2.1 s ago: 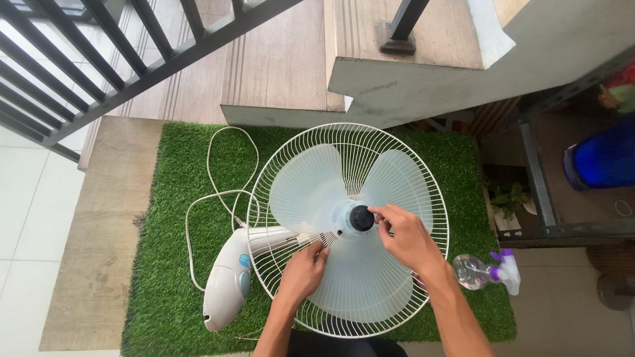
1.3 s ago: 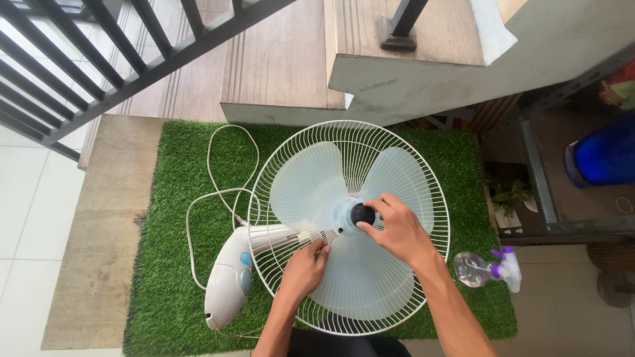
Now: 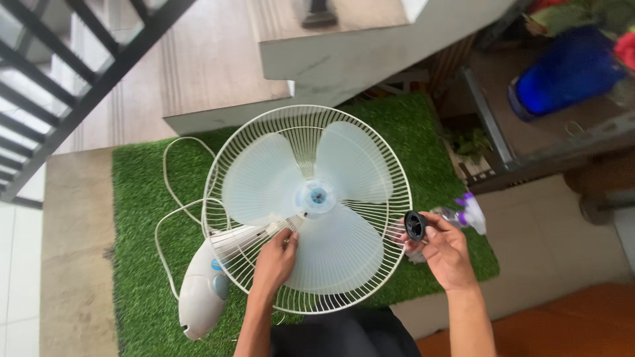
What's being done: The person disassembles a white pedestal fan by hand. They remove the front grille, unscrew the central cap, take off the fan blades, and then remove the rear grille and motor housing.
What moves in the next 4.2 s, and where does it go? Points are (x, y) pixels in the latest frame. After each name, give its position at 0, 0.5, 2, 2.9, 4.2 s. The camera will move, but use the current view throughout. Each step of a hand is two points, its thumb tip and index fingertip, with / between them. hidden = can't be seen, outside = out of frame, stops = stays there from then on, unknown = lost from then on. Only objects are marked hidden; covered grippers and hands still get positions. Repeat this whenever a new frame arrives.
black blade cap: (415, 225) (456, 267) hidden hidden hidden
translucent blue three-blade propeller: (316, 197) (316, 197) (316, 197) (316, 185) (191, 226)
white fan body with wire rear grille: (297, 211) (297, 211) (297, 211) (305, 204) (184, 246)
left hand: (295, 235)/(293, 234) (302, 238)/(294, 233) (393, 267)/(390, 255) (191, 285)/(175, 271) outside
right hand: (432, 230)/(417, 217) (468, 273)/(460, 261) (474, 272)/(467, 266) (403, 191)/(401, 178) (268, 174)/(261, 156)

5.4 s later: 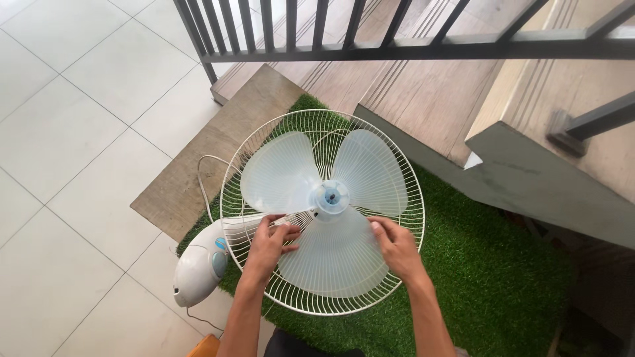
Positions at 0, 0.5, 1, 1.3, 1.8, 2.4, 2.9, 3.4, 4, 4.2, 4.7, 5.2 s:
left hand: (287, 220)/(287, 214) (293, 204)/(293, 196) (292, 209)/(291, 198) (292, 208)/(298, 195) (314, 204)/(319, 205) (323, 209)/(318, 208) (323, 201)/(319, 198) (322, 209)/(319, 205) (321, 201)/(316, 199) (324, 206)/(322, 204) (326, 208)/(321, 203) (328, 217)/(322, 208)
right hand: (374, 226)/(367, 220) (375, 216)/(360, 218) (375, 220)/(362, 218) (397, 206)/(388, 201) (404, 180)/(407, 170) (405, 175)/(405, 167) (411, 193)/(411, 186) (408, 190)/(409, 177) (411, 205)/(414, 195) (412, 188)/(412, 177) (365, 204)/(366, 202) (365, 207)/(363, 211)

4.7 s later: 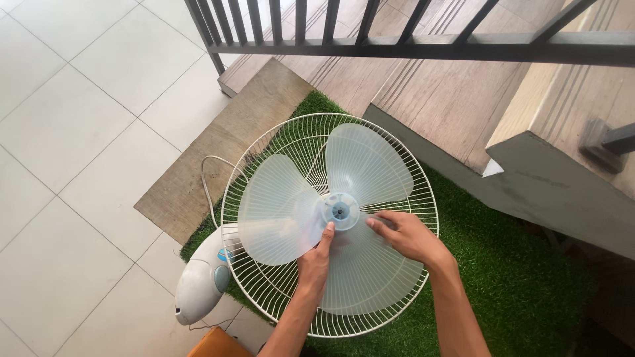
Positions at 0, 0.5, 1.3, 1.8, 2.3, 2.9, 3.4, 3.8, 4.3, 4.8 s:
translucent blue three-blade propeller: (339, 211) (339, 218) (339, 218) (335, 222) (427, 224) (545, 291) (594, 332) (549, 341) (542, 323) (513, 312)
left hand: (331, 225)/(326, 218) (334, 235)/(327, 223) (339, 260)/(335, 237) (325, 255)/(330, 249) (330, 266)/(330, 236) (362, 313)/(367, 284) outside/(408, 356) outside outside outside
right hand: (372, 222)/(373, 218) (372, 225)/(370, 228) (342, 247)/(330, 196) (348, 235)/(337, 193) (412, 239)/(419, 186) (513, 289)/(533, 247) (559, 324)/(559, 280) (528, 335)/(518, 300) (517, 308)/(508, 277) (494, 295)/(485, 266)

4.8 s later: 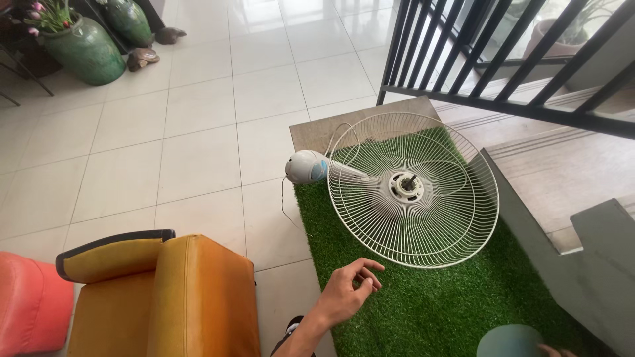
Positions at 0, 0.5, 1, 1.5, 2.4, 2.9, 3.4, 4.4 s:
translucent blue three-blade propeller: (521, 346) hidden hidden hidden hidden (567, 175) stops
white grille lock nut: (407, 185) (407, 185) (407, 185) (435, 186) (439, 193) (429, 175) stops
left hand: (369, 280)/(379, 271) (368, 259)/(377, 253) (353, 189)/(362, 185) (361, 173)/(370, 168) (372, 203)/(382, 197) (397, 177)/(414, 160) (392, 180)/(409, 163) (401, 177)/(409, 161)
right hand: (511, 349)/(517, 324) (475, 280)/(474, 263) (422, 204)/(436, 178) (426, 192)/(447, 175) (426, 201)/(444, 188) (413, 178)/(435, 171) (410, 178)/(431, 167) (410, 179)/(427, 167)

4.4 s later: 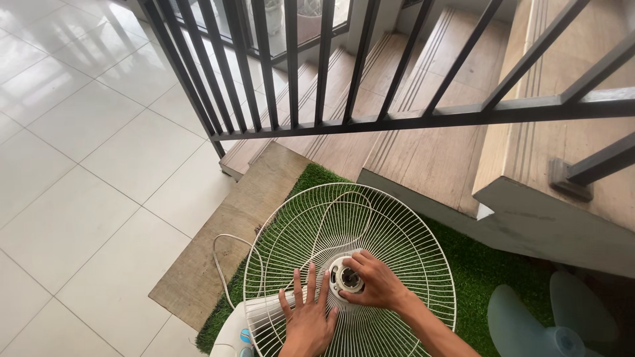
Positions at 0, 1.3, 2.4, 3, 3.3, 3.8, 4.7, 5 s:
right hand: (343, 294)/(345, 266) (355, 301)/(342, 270) (353, 301)/(346, 261) (350, 306)/(343, 265) (339, 296)/(347, 267) (349, 296)/(342, 263) (339, 289)/(345, 261) (350, 292)/(341, 267)

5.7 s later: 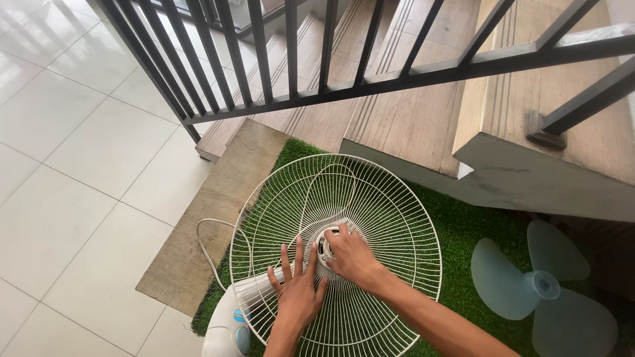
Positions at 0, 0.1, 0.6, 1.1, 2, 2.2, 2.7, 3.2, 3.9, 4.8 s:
left hand: (326, 277)/(314, 246) (326, 278)/(314, 246) (327, 278)/(314, 247) (326, 279)/(313, 245) (326, 283)/(312, 247) (324, 284)/(311, 248) (322, 286)/(309, 247) (323, 286)/(310, 247) (326, 289)/(313, 247) (331, 296)/(318, 260)
right hand: (328, 264)/(329, 236) (328, 266)/(327, 236) (346, 264)/(325, 240) (336, 267)/(327, 236) (344, 260)/(324, 253) (330, 267)/(320, 237) (328, 262)/(323, 236) (344, 262)/(322, 252) (328, 255)/(334, 232) (340, 263)/(321, 241)

